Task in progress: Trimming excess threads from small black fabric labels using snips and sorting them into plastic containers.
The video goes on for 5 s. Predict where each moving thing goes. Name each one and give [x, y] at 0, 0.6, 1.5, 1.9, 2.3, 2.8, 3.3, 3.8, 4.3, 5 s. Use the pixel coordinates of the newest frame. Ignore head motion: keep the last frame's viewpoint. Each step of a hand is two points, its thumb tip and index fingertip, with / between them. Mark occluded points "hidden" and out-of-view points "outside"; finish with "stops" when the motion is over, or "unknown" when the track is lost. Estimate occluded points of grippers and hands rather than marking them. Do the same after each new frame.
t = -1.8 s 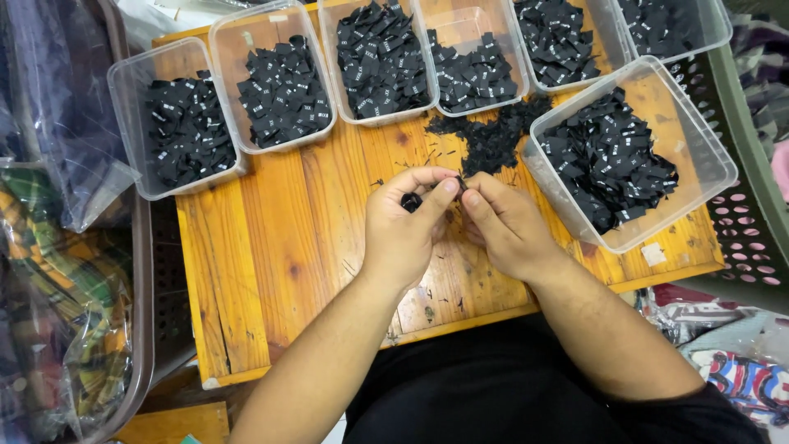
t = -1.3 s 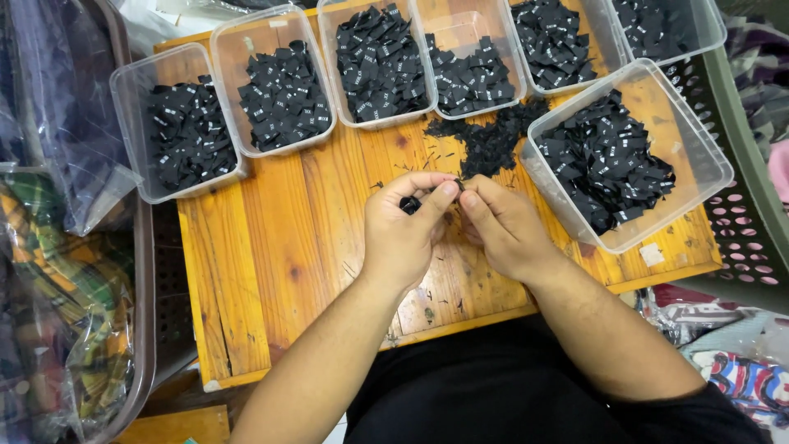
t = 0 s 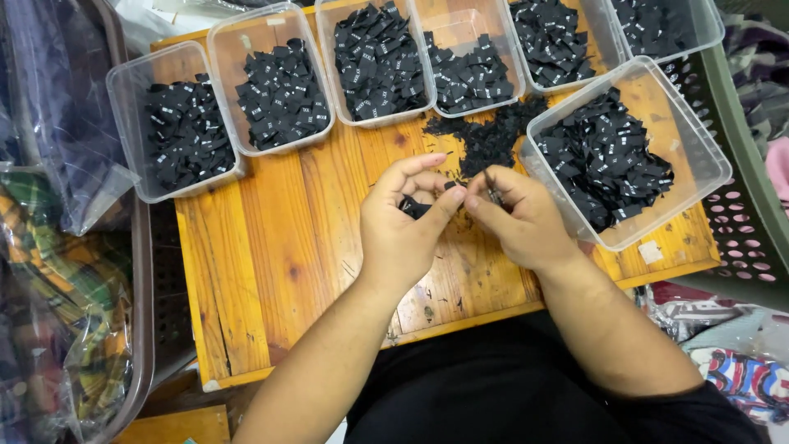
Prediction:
black metal thread snips: [496, 196] [507, 185] [479, 187] [466, 188] [465, 189] [464, 189] [464, 188] [464, 188] [499, 188] [516, 175]
handful of black fabric labels: [413, 207] [429, 218] [405, 199] [407, 202] [408, 203] stops
small black fabric label: [451, 186] [473, 202] [454, 178] [456, 181] [457, 183] [458, 184] [458, 185] [459, 186] [461, 186] [467, 190]
left hand: [458, 189]/[443, 155] [479, 206]/[464, 162] [454, 183]/[452, 170] [453, 185]/[451, 174] [456, 186]/[453, 178] [456, 185]/[453, 179] [460, 187]/[457, 181] [456, 186]/[454, 179] [457, 185]/[460, 176] [404, 160]/[451, 170]
right hand: [467, 195]/[467, 197] [481, 196]/[478, 193] [491, 186]/[463, 195] [475, 194]/[449, 201] [472, 190]/[448, 199] [473, 192]/[449, 201] [472, 191]/[454, 211] [471, 190]/[458, 216] [468, 190]/[469, 182] [482, 184]/[482, 181]

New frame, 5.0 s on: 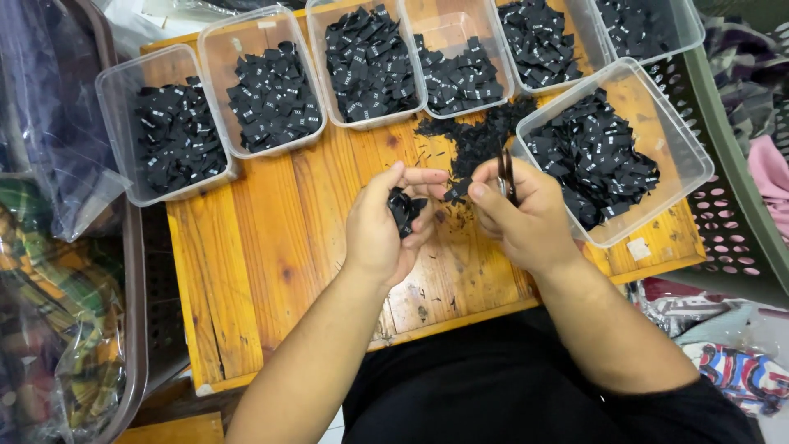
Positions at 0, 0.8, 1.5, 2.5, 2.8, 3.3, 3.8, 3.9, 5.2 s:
black metal thread snips: [507, 176] [458, 134] [452, 145] [430, 178] [435, 173] [454, 157] [475, 136] [473, 136] [448, 142]
handful of black fabric labels: [404, 210] [363, 190] [324, 176] [390, 203] [394, 206] [387, 210] [380, 214] [378, 215] [363, 189]
small black fabric label: [459, 191] [410, 140] [369, 135] hidden hidden hidden hidden hidden hidden
small black fabric label: hidden hidden hidden hidden hidden [406, 157] [425, 157] [422, 159] [401, 152]
left hand: [397, 162]/[444, 172] [403, 162]/[397, 156] [362, 141]/[358, 139] [356, 147]/[420, 141] [369, 146]/[426, 153] [396, 160]/[405, 169] [391, 163]/[404, 172] [383, 157]/[399, 165] [395, 157]/[398, 153]
right hand: [473, 185]/[473, 183] [424, 136]/[423, 135] [431, 144]/[425, 132] [397, 186]/[390, 177] [405, 179]/[399, 176] [420, 161]/[409, 152] [441, 149]/[438, 149] [438, 151]/[436, 151] [434, 153]/[416, 149]

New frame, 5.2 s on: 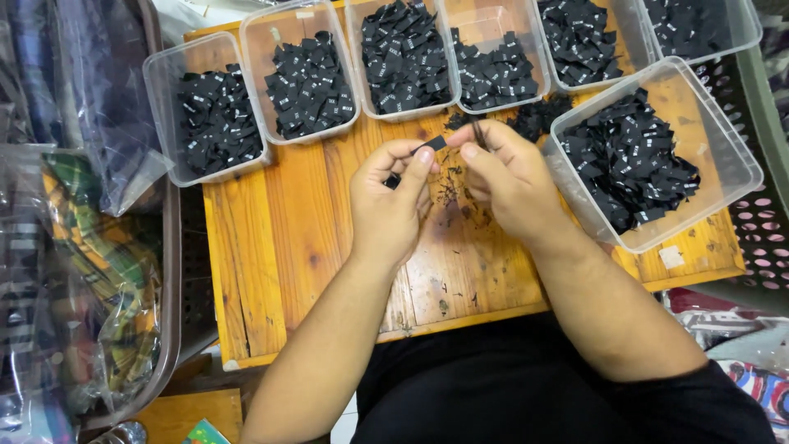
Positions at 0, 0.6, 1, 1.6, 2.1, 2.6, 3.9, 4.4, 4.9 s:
black metal thread snips: [481, 137] [443, 159] [462, 157] [490, 154] [447, 148] [439, 159] [440, 159] [441, 157] [447, 150]
small black fabric label: [433, 144] [438, 159] [431, 157] [447, 153] [427, 148] [427, 150] [430, 154] stops
left hand: [427, 150]/[430, 145] [428, 157]/[427, 148] [421, 157]/[422, 148] [446, 162]/[444, 149] [417, 152]/[420, 145] [419, 156]/[424, 147] [425, 156]/[428, 148] stops
right hand: [466, 147]/[447, 142] [449, 161]/[433, 182] [460, 159]/[438, 170] [455, 154]/[454, 145] [458, 154]/[433, 174] [441, 160]/[437, 180] [443, 160]/[441, 184] [449, 159]/[445, 188] [458, 155]/[441, 174]

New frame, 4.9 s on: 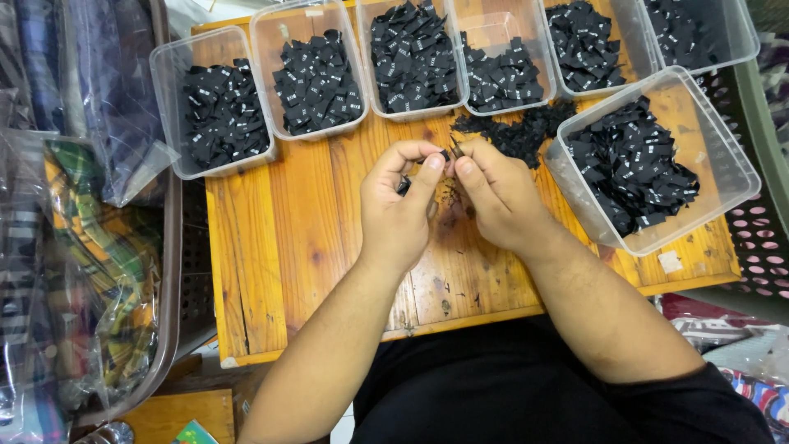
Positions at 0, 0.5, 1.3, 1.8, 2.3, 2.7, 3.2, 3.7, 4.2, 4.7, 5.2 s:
black metal thread snips: [457, 149] [470, 145] [491, 164] [491, 165] [492, 165] [489, 165] [502, 151] [504, 140] [490, 146] [499, 146] [498, 155]
small black fabric label: [444, 155] [450, 157] [453, 158] [456, 157] [450, 160] [451, 161] [460, 147] [462, 142] [454, 147] [453, 151] [458, 158]
left hand: [436, 158]/[439, 150] [435, 156]/[438, 150] [432, 153]/[435, 147] [427, 152]/[431, 148] [418, 152]/[424, 150] [429, 156]/[432, 150] [434, 161]/[432, 162] [451, 163]/[445, 150] [450, 161]/[445, 146] [442, 157]/[446, 146] [451, 162]/[448, 150]
right hand: [468, 155]/[450, 174] [477, 148]/[457, 167] [462, 152]/[460, 157] [462, 159]/[464, 161] [463, 156]/[465, 159] [461, 159]/[463, 161] [478, 145]/[477, 148] [478, 140]/[475, 142] [462, 149]/[456, 153] [466, 154]/[463, 145] [458, 164]/[462, 155]

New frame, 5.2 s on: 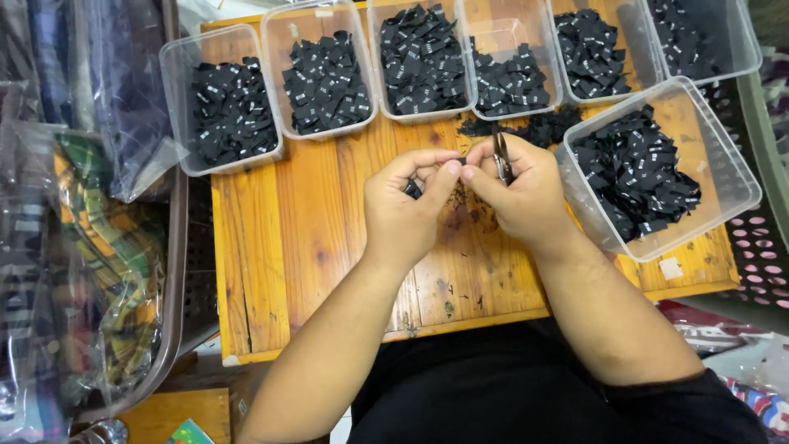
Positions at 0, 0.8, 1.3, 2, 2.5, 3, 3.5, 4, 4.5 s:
black metal thread snips: [502, 159] [460, 155] [452, 161] [447, 164] [446, 164] [447, 165] [449, 167] stops
handful of black fabric labels: [413, 189] [395, 181] stops
small black fabric label: [462, 162] [436, 152] [436, 154] [438, 159] [437, 159] [438, 160] [440, 161] stops
left hand: [456, 165]/[453, 153] [431, 154]/[433, 149] [433, 158]/[433, 151] [435, 161]/[435, 157] [435, 162]/[434, 159] [436, 164]/[435, 157] [438, 165]/[438, 159] stops
right hand: [462, 167]/[466, 159] [468, 159]/[446, 171] [458, 163]/[447, 181] [453, 166]/[444, 182] [452, 170]/[445, 190] [453, 170]/[450, 193] [455, 173]/[453, 194] stops

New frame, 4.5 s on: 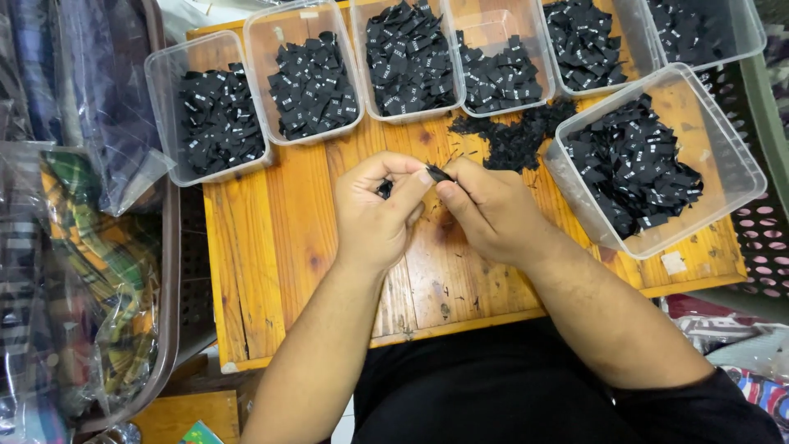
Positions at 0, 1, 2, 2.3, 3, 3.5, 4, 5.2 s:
black metal thread snips: [440, 174] [497, 160] [496, 145] [491, 148] [498, 121] [473, 144] [479, 143] [492, 165]
handful of black fabric labels: [385, 189] [408, 209] [389, 185] [393, 186] [385, 190] [388, 181] hidden [416, 202]
small black fabric label: [430, 169] [459, 175] [437, 162] [442, 163] [454, 130] [431, 153] hidden hidden
left hand: [431, 170]/[429, 165] [457, 177]/[460, 165] [428, 163]/[430, 161] [434, 162]/[435, 165] [372, 149]/[409, 142] [425, 156]/[426, 150] [293, 112]/[294, 95] [435, 167]/[441, 173]
right hand: [444, 182]/[446, 199] [464, 174]/[455, 166] [466, 162]/[455, 154] [456, 165]/[451, 157] [462, 134]/[463, 132] [440, 152]/[442, 149] [447, 147]/[442, 138] [447, 167]/[446, 161]

